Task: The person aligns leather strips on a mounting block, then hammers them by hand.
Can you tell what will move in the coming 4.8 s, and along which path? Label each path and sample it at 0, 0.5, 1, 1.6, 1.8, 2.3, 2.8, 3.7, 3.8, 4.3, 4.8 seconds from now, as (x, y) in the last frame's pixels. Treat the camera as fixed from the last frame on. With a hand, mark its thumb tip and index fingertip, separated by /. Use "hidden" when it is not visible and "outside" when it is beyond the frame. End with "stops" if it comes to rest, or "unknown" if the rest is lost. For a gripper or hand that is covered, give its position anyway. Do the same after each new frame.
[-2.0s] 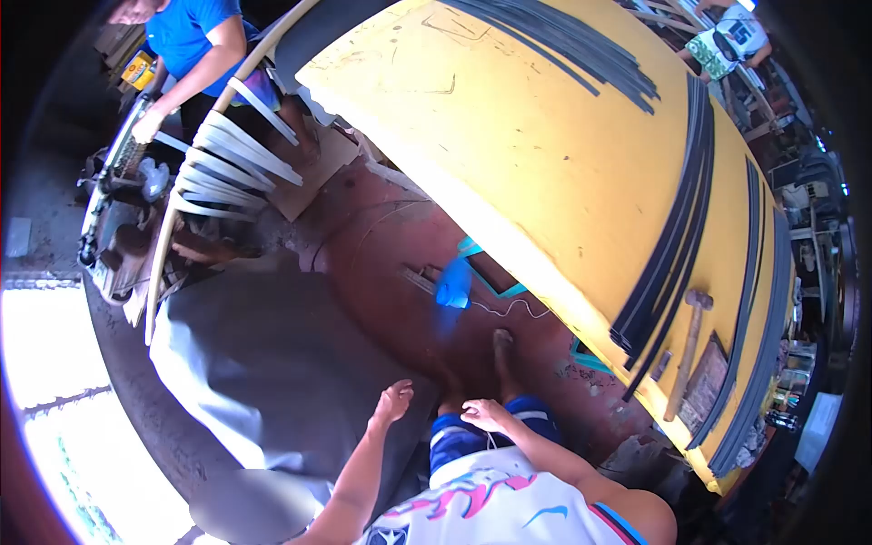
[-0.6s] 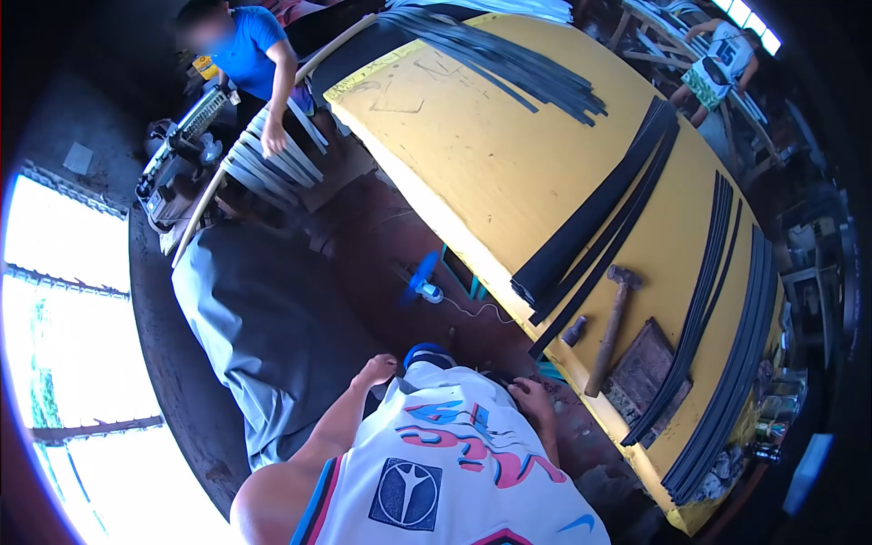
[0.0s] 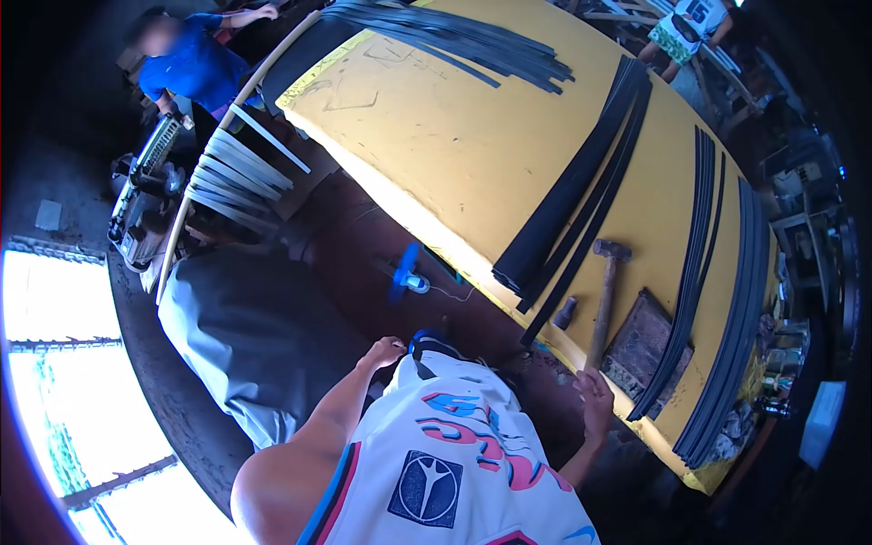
wooden-handled hammer: (605, 300) (605, 300) (605, 300) (613, 305) (638, 349) (678, 430) (691, 409) stops
bunch of black leather strips: (695, 272) (695, 272) (695, 272) (695, 272) (695, 272) (695, 272) (695, 272) (692, 245) (691, 241) (684, 260) (693, 251)
left hand: (404, 349)/(403, 346) (447, 384)/(441, 379) (447, 415)/(444, 411) (487, 330)/(486, 325) (536, 324)/(536, 320) (634, 333)/(631, 329) (666, 305)/(661, 300) (683, 313)/(672, 314) (689, 311)/(684, 323) (688, 319)/(686, 329) (690, 313)/(688, 320)
right hand: (582, 379)/(584, 368) (621, 357)/(622, 344) (589, 326)/(621, 304) (606, 311)/(608, 314) (625, 362)/(622, 363) (669, 439)/(673, 442) (674, 410)/(690, 411) (677, 344)/(677, 339) (678, 331)/(677, 324) (663, 395)/(657, 389) (678, 336)/(676, 331)

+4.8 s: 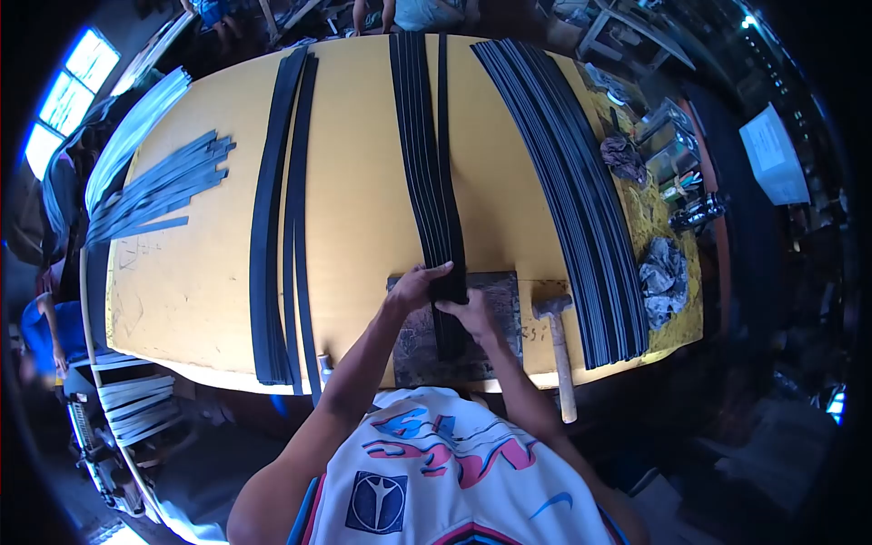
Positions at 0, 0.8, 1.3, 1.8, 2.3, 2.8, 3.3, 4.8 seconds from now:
bunch of black leather strips: (428, 184) (434, 180) (432, 177) (433, 189) (443, 192) (442, 192) (446, 195) (432, 189)
left hand: (447, 263)/(457, 267) (439, 242)/(438, 241) (420, 239)/(421, 251) (421, 259)/(403, 257) (473, 345)/(474, 301) unknown
right hand: (442, 304)/(445, 295) (456, 268)/(460, 254) (469, 273)/(477, 268) (475, 268)/(484, 256) (480, 267)/(480, 258) (485, 259)/(486, 252) (487, 261)/(489, 256) (431, 300)/(445, 279)

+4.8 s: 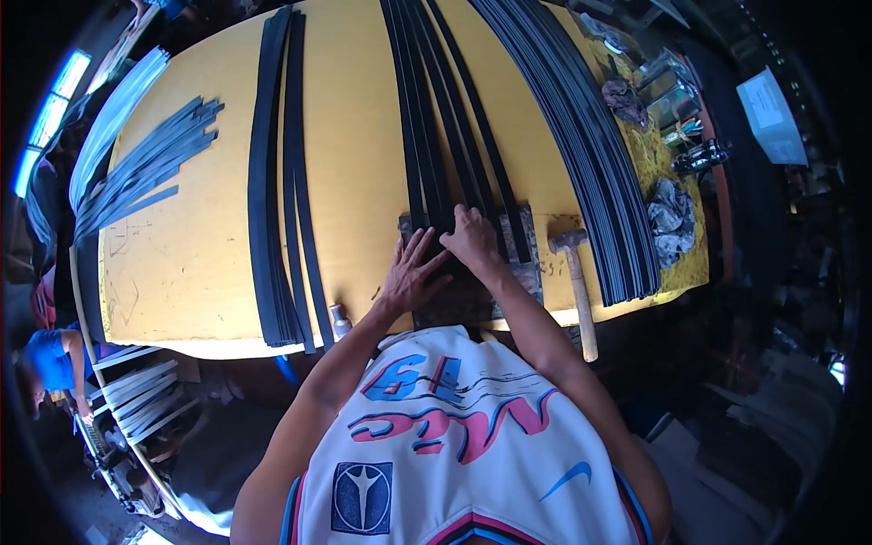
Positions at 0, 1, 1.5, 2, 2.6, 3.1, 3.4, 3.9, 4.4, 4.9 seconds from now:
wooden-handled hammer: (579, 289) (579, 289) (579, 289) (602, 295) (537, 370) (494, 384) (496, 382) (493, 373) (477, 385) (398, 401)
small metal punch: (341, 322) (341, 322) (341, 322) (338, 313) (390, 302) (424, 262) (421, 262) (421, 263) (424, 273) (417, 279)
left hand: (448, 278)/(449, 249) (450, 280)/(448, 249) (394, 295)/(376, 269) (349, 311)/(329, 310) (393, 291)/(396, 289) (436, 269)/(431, 262) (433, 272)/(428, 265) (433, 272)/(428, 265) (432, 285)/(434, 271) (432, 292)/(429, 271)
right hand: (447, 235)/(461, 213) (469, 234)/(481, 217) (567, 260)/(590, 252) (572, 278)/(581, 280) (497, 346)/(505, 357) (470, 349)/(478, 360) (472, 351)/(481, 360) (472, 353)/(482, 364) (470, 355)/(480, 355) (440, 346)/(457, 352)

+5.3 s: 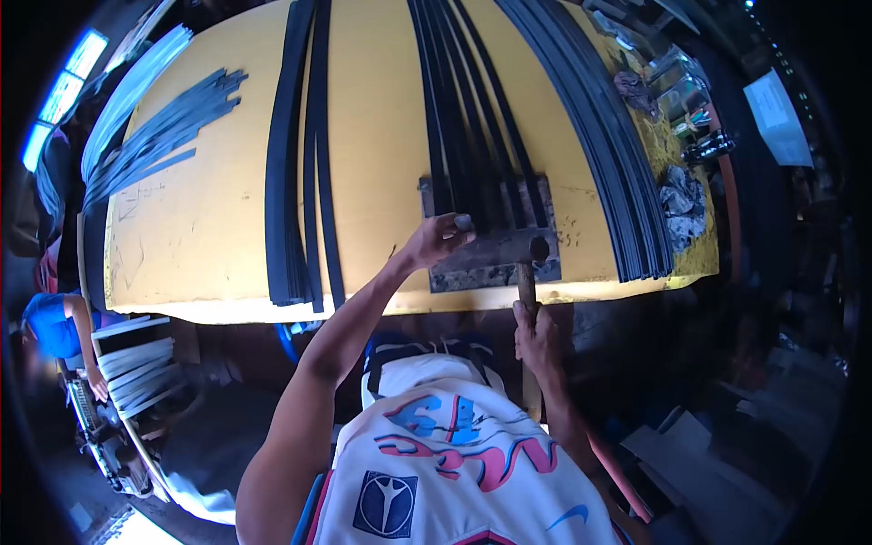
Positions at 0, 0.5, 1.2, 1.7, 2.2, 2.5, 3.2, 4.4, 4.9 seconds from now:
wooden-handled hammer: (527, 308) (536, 312) (532, 286) (514, 294) (554, 299) (552, 303) (552, 313) (556, 263) (577, 295)
small metal punch: (462, 226) (468, 218) (469, 223) (467, 231) (493, 224) (507, 266) (488, 215) (478, 233) (509, 208)
left hand: (473, 237)/(471, 230) (475, 226)/(474, 219) (477, 234)/(473, 221) (473, 241)/(470, 219) (503, 236)/(496, 229) (513, 272)/(512, 268) (496, 225)/(491, 218) (491, 237)/(488, 218) (516, 217)/(510, 209)
right hand: (517, 305)/(522, 324) (526, 313)/(528, 331) (520, 290)/(521, 299) (505, 300)/(512, 313) (539, 306)/(546, 314) (524, 320)/(542, 309) (529, 324)/(545, 325) (538, 277)/(541, 287) (570, 298)/(567, 320)

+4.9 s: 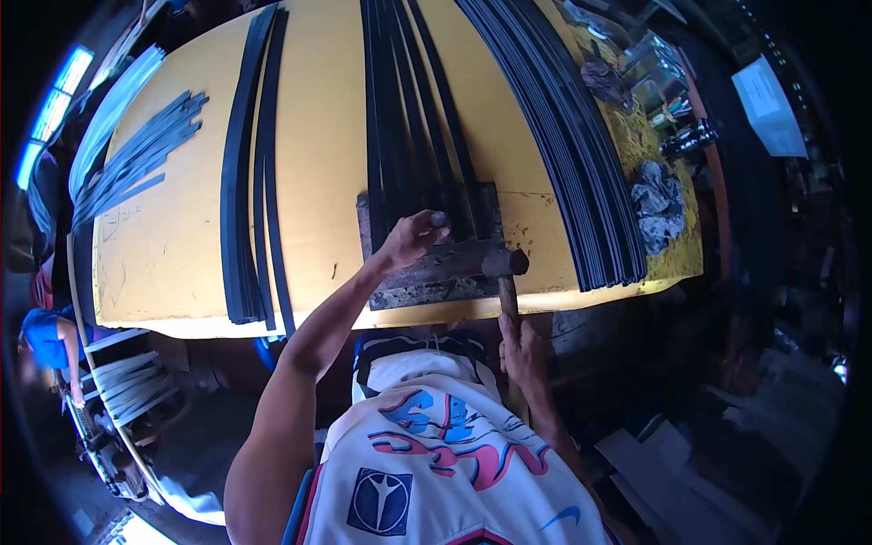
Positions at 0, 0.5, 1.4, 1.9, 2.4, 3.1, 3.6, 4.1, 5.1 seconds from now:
wooden-handled hammer: (511, 315) (510, 320) (562, 323) (531, 315) (536, 311) (539, 274) (507, 310) (557, 320) (545, 313)
small metal punch: (437, 223) (438, 226) (436, 243) (462, 219) (462, 220) (463, 232) (459, 246) (484, 221) (486, 229)
left hand: (447, 232)/(444, 223) (448, 234)/(444, 225) (441, 247)/(445, 226) (473, 230)/(466, 221) (470, 229)/(466, 220) (469, 243)/(470, 228) (472, 259)/(470, 236) (494, 229)/(490, 221) (491, 237)/(488, 224)
right hand: (504, 317)/(506, 339) (505, 320)/(505, 340) (509, 329)/(503, 318) (526, 315)/(524, 330) (535, 313)/(533, 334) (534, 277)/(530, 293) (498, 318)/(505, 315) (556, 317)/(549, 331) (543, 313)/(538, 327)

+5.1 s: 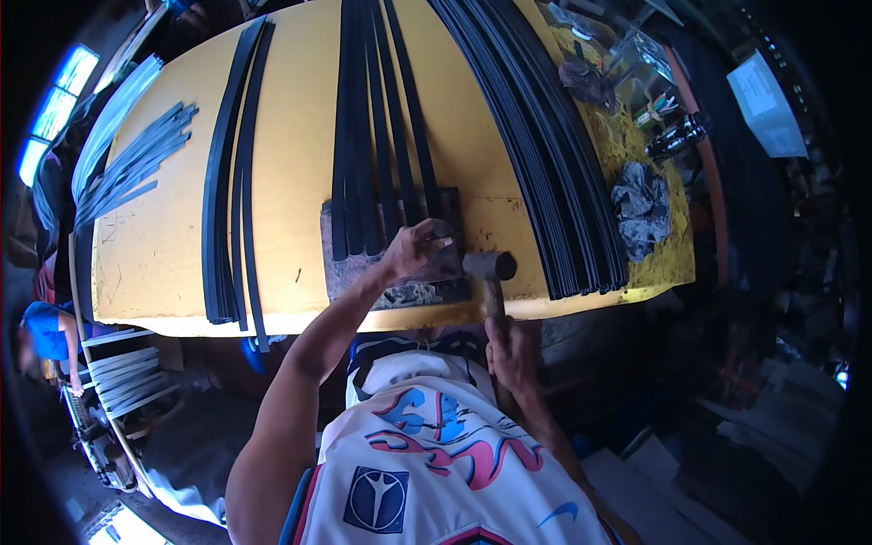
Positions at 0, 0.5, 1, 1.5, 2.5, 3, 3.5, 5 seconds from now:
wooden-handled hammer: (497, 320) (468, 304) (519, 266) (511, 279) stops
small metal punch: (440, 234) (399, 252) (356, 271) (297, 292) hidden hidden hidden hidden
bunch of black leather strips: (377, 120) (377, 120) (377, 120) (374, 116) (373, 100) (367, 95) (368, 89) (529, 205)
left hand: (445, 242)/(443, 229) (438, 253)/(447, 228) (368, 267)/(367, 261) (294, 284)/(282, 280) (372, 165)/(378, 171) (368, 155)/(381, 159) (363, 137)/(395, 144) (416, 71)/(431, 68)
right hand: (491, 321)/(491, 335) (460, 304)/(472, 320) (511, 267)/(529, 260) (432, 209)/(448, 195) (387, 181)/(413, 175) (377, 166)/(399, 166) (375, 171)/(392, 154) (683, 429)/(702, 396)

